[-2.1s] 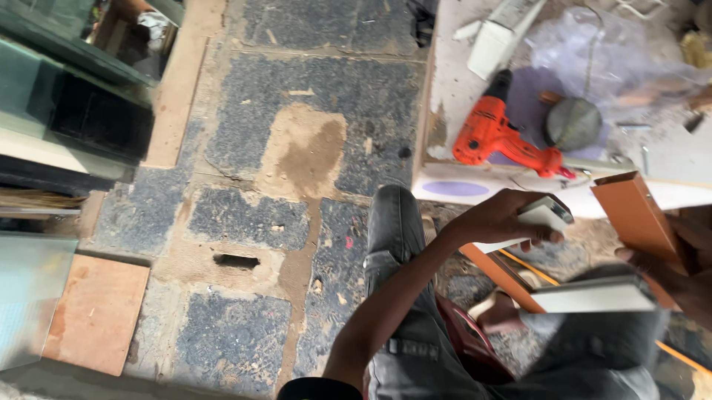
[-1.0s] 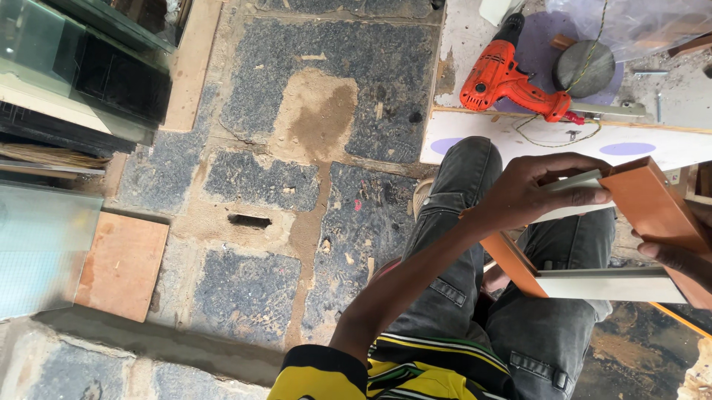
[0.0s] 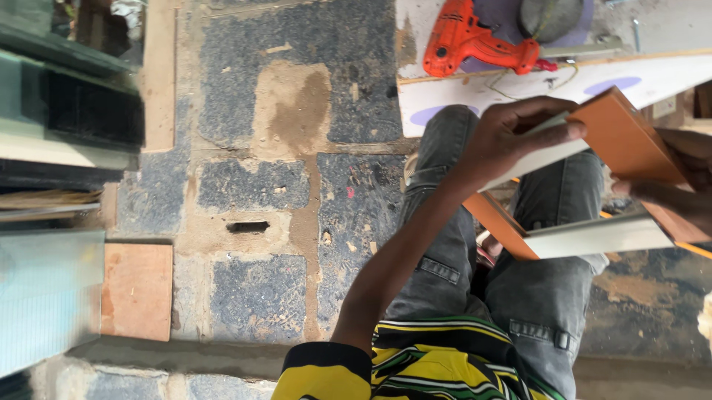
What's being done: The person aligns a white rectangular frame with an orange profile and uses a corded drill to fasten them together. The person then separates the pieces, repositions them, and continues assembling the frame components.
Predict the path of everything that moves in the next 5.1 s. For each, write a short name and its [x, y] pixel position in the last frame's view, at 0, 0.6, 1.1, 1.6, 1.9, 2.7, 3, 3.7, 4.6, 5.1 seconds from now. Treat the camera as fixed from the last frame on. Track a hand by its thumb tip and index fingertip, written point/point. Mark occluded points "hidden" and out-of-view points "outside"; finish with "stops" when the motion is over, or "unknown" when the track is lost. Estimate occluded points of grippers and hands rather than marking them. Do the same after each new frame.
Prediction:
white and orange rectangular frame: [556, 198] [556, 200] [554, 200] [557, 195] [557, 192] [565, 193] [566, 197] [571, 199] [566, 200] [564, 198]
left hand: [568, 136]/[572, 120] [564, 130]/[571, 114] [562, 130]/[568, 114] [560, 124]/[565, 108] [553, 120]/[560, 101] [534, 112]/[540, 95] [540, 115]/[542, 96] [549, 116]/[553, 97] [550, 119]/[554, 103] [553, 122]/[558, 101]
right hand: [619, 193]/[623, 154] [623, 191]/[626, 160] [620, 191]/[623, 162] [667, 174]/[662, 141] [666, 217]/outside [649, 217]/outside [653, 221]/outside [657, 226]/outside [647, 230]/outside [654, 227]/[707, 212]

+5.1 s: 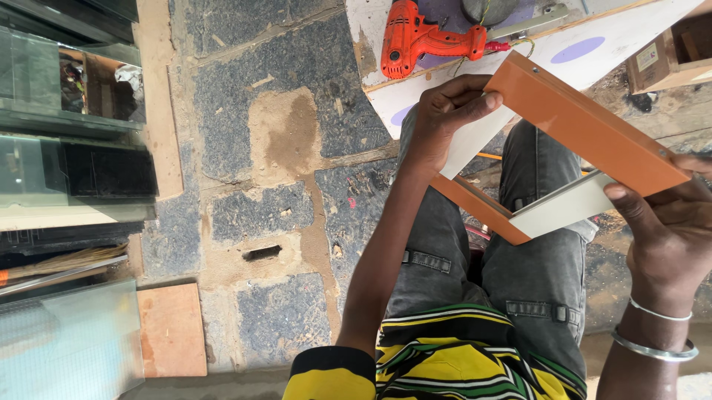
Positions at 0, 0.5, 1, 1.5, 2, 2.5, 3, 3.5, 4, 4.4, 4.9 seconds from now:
orange aluminium profile: [586, 123] [589, 125] [602, 121] [581, 123] [542, 122] [518, 93] [501, 80] [508, 94] [562, 122] [605, 123] [631, 120]
white and orange rectangular frame: [521, 176] [521, 176] [525, 177] [514, 164] [501, 162] [500, 129] [496, 140] [521, 126] [543, 179] [532, 196] [532, 242]
screwdriver: hidden hidden hidden hidden hidden hidden hidden [651, 125] [696, 192] outside hidden
left hand: [492, 105]/[496, 85] [498, 105]/[503, 85] [522, 95]/[529, 82] [592, 177]/[589, 166] [565, 156]/[576, 171] [529, 127]/[526, 160] [513, 121]/[524, 134] [532, 149]/[546, 139] [581, 212]/[592, 205] [607, 231]/[620, 224] [630, 212]/[647, 226]
right hand: [611, 189]/[659, 164] [614, 194]/[666, 167] [624, 185]/[676, 164] [596, 185]/[635, 173] [539, 197]/[583, 164] [591, 33]/[598, 29] [587, 14]/[578, 19] [685, 140]/[662, 139] outside/[694, 209] outside/[694, 224] outside

